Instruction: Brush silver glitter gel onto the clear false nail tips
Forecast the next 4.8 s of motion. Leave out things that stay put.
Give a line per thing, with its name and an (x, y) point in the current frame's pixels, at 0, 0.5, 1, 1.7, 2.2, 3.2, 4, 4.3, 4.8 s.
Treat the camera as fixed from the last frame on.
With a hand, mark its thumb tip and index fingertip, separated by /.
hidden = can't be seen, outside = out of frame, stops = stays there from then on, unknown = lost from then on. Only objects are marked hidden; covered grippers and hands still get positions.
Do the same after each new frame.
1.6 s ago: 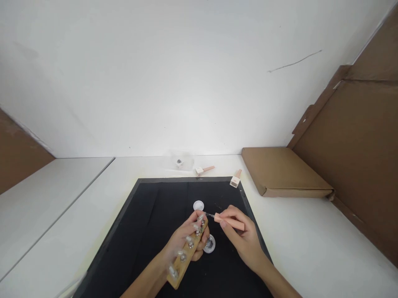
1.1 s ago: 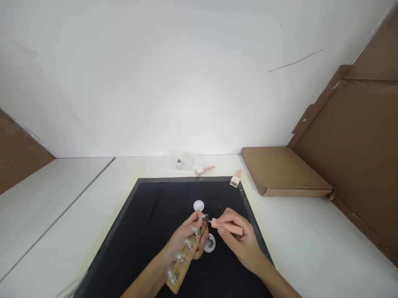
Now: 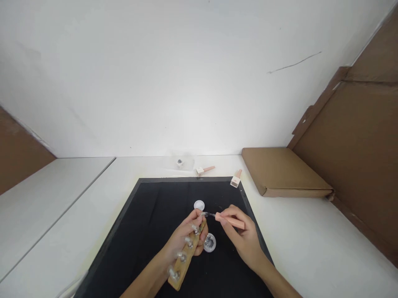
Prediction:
wooden stand with clear nail tips: (187, 254) (189, 254) (193, 253) (192, 252) (194, 251) stops
left hand: (203, 215)/(201, 222) (206, 216)/(204, 223) (204, 215)/(202, 223) (204, 216)/(207, 216) (204, 216)/(204, 215) (205, 218)/(206, 216) (205, 217)/(205, 211) stops

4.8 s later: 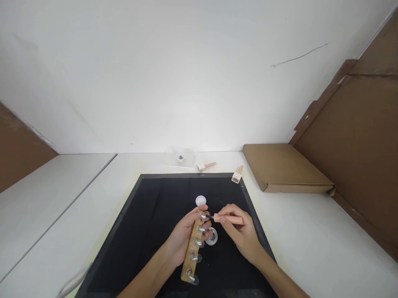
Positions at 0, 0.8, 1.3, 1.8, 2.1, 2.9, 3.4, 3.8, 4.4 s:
wooden stand with clear nail tips: (195, 247) (195, 243) (193, 231) (197, 230) (199, 231) (203, 221) (206, 221) stops
pink-handled gel brush: (226, 219) (228, 215) (220, 217) (216, 217) (217, 215) (220, 212) (224, 207) (226, 209) (228, 209)
left hand: (206, 214)/(207, 208) (203, 211)/(202, 205) (189, 201)/(189, 195) (192, 204)/(194, 199) (192, 205)/(194, 198) (196, 205)/(194, 188) (202, 210)/(205, 197) (204, 213)/(207, 196) (203, 216)/(203, 194)
right hand: (220, 216)/(219, 220) (221, 212)/(219, 215) (212, 219)/(205, 220) (203, 237)/(206, 218) (203, 232)/(209, 215) (210, 225)/(217, 214) (213, 226)/(220, 210) (212, 228)/(222, 213) (213, 226)/(226, 212)

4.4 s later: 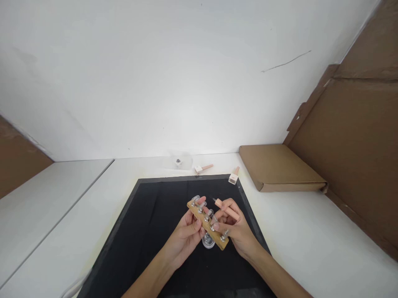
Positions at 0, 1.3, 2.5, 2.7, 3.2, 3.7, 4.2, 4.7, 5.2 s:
wooden stand with clear nail tips: (207, 224) (207, 224) (206, 225) (205, 227) (203, 231) (202, 232) (206, 235) stops
pink-handled gel brush: (226, 209) (224, 209) (226, 207) (227, 207) (232, 206) (231, 215) (228, 221) stops
left hand: (202, 218)/(202, 197) (201, 217)/(203, 202) (201, 216)/(204, 202) (201, 217)/(205, 203) (200, 215)/(207, 207) (200, 213)/(209, 209) stops
right hand: (212, 227)/(224, 213) (214, 228)/(221, 212) (216, 222)/(223, 210) (217, 218)/(224, 209) (235, 205)/(221, 200) (236, 213)/(219, 221) (231, 220)/(217, 224) (228, 218)/(217, 220) (231, 214)/(219, 219)

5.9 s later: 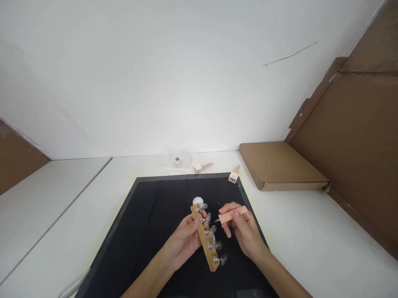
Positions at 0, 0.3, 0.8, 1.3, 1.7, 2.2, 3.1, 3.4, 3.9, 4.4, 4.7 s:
left hand: (200, 217)/(206, 216) (202, 220)/(206, 219) (203, 224)/(206, 221) (209, 225)/(208, 223) (210, 226)/(207, 223) (210, 227)/(206, 225) (209, 225)/(205, 222) stops
right hand: (233, 209)/(220, 214) (231, 212)/(219, 217) (233, 206)/(221, 214) (230, 213)/(217, 221) (228, 211)/(219, 221) (230, 209)/(220, 220) (225, 214)/(218, 218) (222, 218)/(215, 225) (222, 222)/(214, 224) (220, 223)/(211, 220) (224, 223)/(214, 223)

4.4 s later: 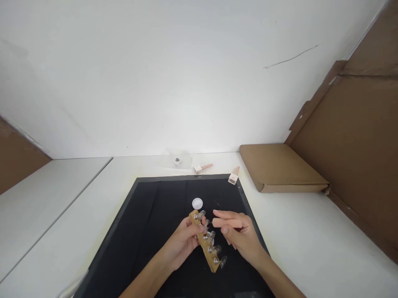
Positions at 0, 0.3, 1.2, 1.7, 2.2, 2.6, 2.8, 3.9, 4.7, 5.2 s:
right hand: (219, 226)/(210, 223) (222, 226)/(212, 226) (220, 222)/(210, 212) (221, 222)/(211, 224) (222, 225)/(217, 235) (225, 216)/(219, 224) (224, 223)/(220, 235) (221, 216)/(211, 222) (217, 219)/(209, 232) (216, 219)/(208, 232)

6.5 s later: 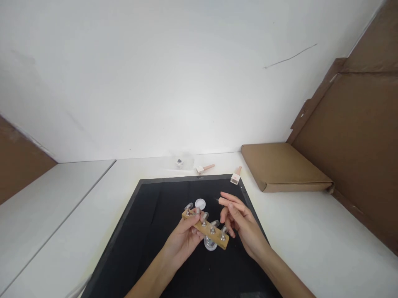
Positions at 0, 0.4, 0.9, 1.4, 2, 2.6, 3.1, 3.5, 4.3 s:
wooden stand with clear nail tips: (205, 228) (202, 216) (203, 216) (203, 216) (197, 218) (193, 222) (195, 225) (192, 228) (196, 229)
pink-handled gel brush: (229, 204) (228, 206) (229, 206) (229, 206) (225, 210) (224, 211) (230, 206) (241, 207) (232, 217)
left hand: (202, 215)/(199, 214) (198, 209)/(194, 206) (198, 210)/(196, 207) (198, 208)/(196, 206) (202, 218)/(199, 206) (204, 221)/(204, 215) (207, 222)/(208, 219) (208, 223)/(209, 221) (208, 223)/(211, 222)
right hand: (227, 201)/(218, 196) (221, 207)/(216, 196) (222, 207)/(217, 197) (222, 207)/(217, 197) (216, 211)/(213, 201) (214, 218)/(214, 206) (223, 206)/(218, 202) (237, 206)/(228, 210) (225, 219)/(222, 223)

